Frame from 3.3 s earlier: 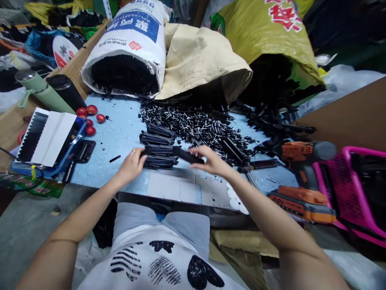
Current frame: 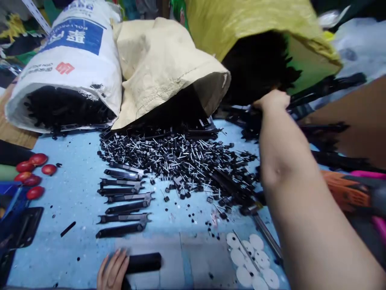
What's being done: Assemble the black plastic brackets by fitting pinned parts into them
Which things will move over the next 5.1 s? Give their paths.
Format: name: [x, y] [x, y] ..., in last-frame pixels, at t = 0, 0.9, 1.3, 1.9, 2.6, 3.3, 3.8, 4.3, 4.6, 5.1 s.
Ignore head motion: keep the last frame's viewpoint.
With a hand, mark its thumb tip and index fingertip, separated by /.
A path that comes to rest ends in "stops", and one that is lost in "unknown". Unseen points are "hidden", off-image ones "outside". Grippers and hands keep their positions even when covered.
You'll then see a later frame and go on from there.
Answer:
black plastic bracket: [140, 263] [133, 268] [137, 262] [131, 277] [146, 265] [132, 281] [140, 271] [146, 263] [152, 261] outside
left hand: [131, 287]/[126, 261] outside/[121, 274] [133, 289]/[131, 265] outside/[146, 268] [161, 231]/[167, 222] outside/[101, 265] [116, 273]/[118, 251] outside/[153, 272] outside/[152, 269] unknown
right hand: [248, 103]/[272, 97] [213, 254]/[212, 235] [193, 273]/[195, 253] outside/[168, 283] outside/[180, 268] [173, 213]/[171, 205] [162, 289]/[161, 283] [160, 280]/[157, 267] outside/[173, 266] unknown

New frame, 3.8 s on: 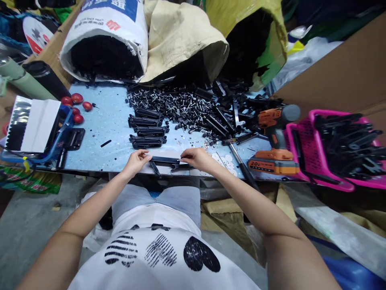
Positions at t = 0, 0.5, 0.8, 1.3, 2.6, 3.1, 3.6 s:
black plastic bracket: [164, 161] [167, 160] [170, 162] [165, 209] [147, 155] stops
black plastic pinned arm: [184, 167] [181, 162] [185, 163] [187, 204] hidden hidden hidden
left hand: [152, 155]/[150, 152] [175, 171]/[174, 157] [171, 172]/[173, 158] [157, 196]/[163, 201] [162, 128]/[151, 119] [158, 116]/[151, 111] [162, 122]/[153, 114]
right hand: [181, 159]/[180, 158] [178, 161]/[176, 158] [182, 170]/[185, 159] [188, 206]/[188, 202] [186, 130]/[187, 120] unknown

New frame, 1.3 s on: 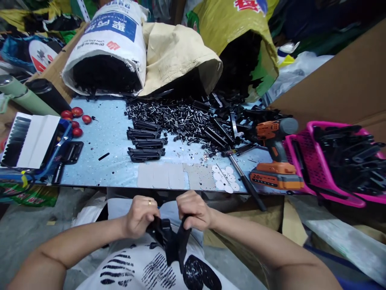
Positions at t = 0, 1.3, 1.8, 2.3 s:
black plastic bracket: [162, 232] [145, 168] stops
left hand: [152, 223]/[159, 226] [159, 141]/[149, 132] [156, 129]/[149, 123] [159, 135]/[150, 127]
right hand: [185, 235]/[186, 227] [183, 146]/[183, 134] unknown

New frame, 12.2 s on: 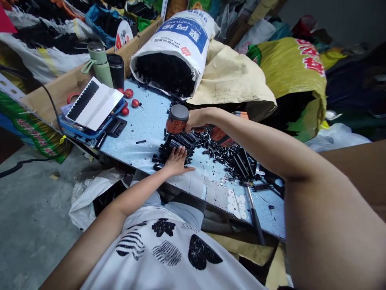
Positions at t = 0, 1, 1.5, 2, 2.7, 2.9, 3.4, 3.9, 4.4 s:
orange cordless drill: [198, 126] [189, 147] [238, 133] [238, 131] [229, 136] [232, 141] [232, 154] [229, 163] [247, 191]
left hand: [194, 169]/[186, 151] [195, 169]/[188, 151] [191, 148]/[188, 136] [189, 143]/[189, 133] [186, 143]/[187, 135] [188, 154]/[185, 145] [181, 175]/[182, 159] [180, 173]/[181, 159] [181, 172]/[185, 160]
right hand: [182, 136]/[186, 133] [176, 162]/[178, 158] [217, 136]/[222, 134] [217, 134]/[222, 132] [211, 143]/[216, 140] [212, 149]/[217, 145] [216, 163]/[217, 159] [213, 170]/[216, 167] [235, 193]/[228, 182]

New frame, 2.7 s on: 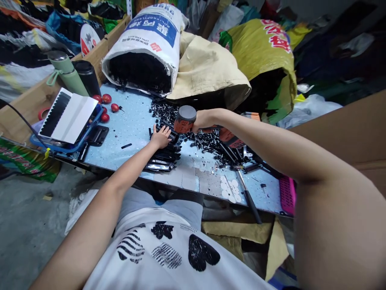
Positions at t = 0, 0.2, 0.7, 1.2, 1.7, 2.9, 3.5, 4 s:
orange cordless drill: [206, 126] [209, 130] [211, 142] [210, 152] [232, 176] [286, 174] [289, 177] [289, 177]
left hand: [171, 139]/[171, 131] [175, 150]/[171, 141] [170, 172]/[169, 155] [170, 170]/[168, 155] [170, 169]/[172, 156] [177, 167]/[173, 165] [168, 185]/[168, 177] [174, 135]/[167, 134]
right hand: [192, 135]/[196, 131] [193, 141]/[198, 136] [199, 154]/[199, 150] [196, 161]/[198, 158] [220, 180]/[214, 170] [276, 162]/[294, 165] [178, 132]/[177, 129] [189, 159]/[188, 159]

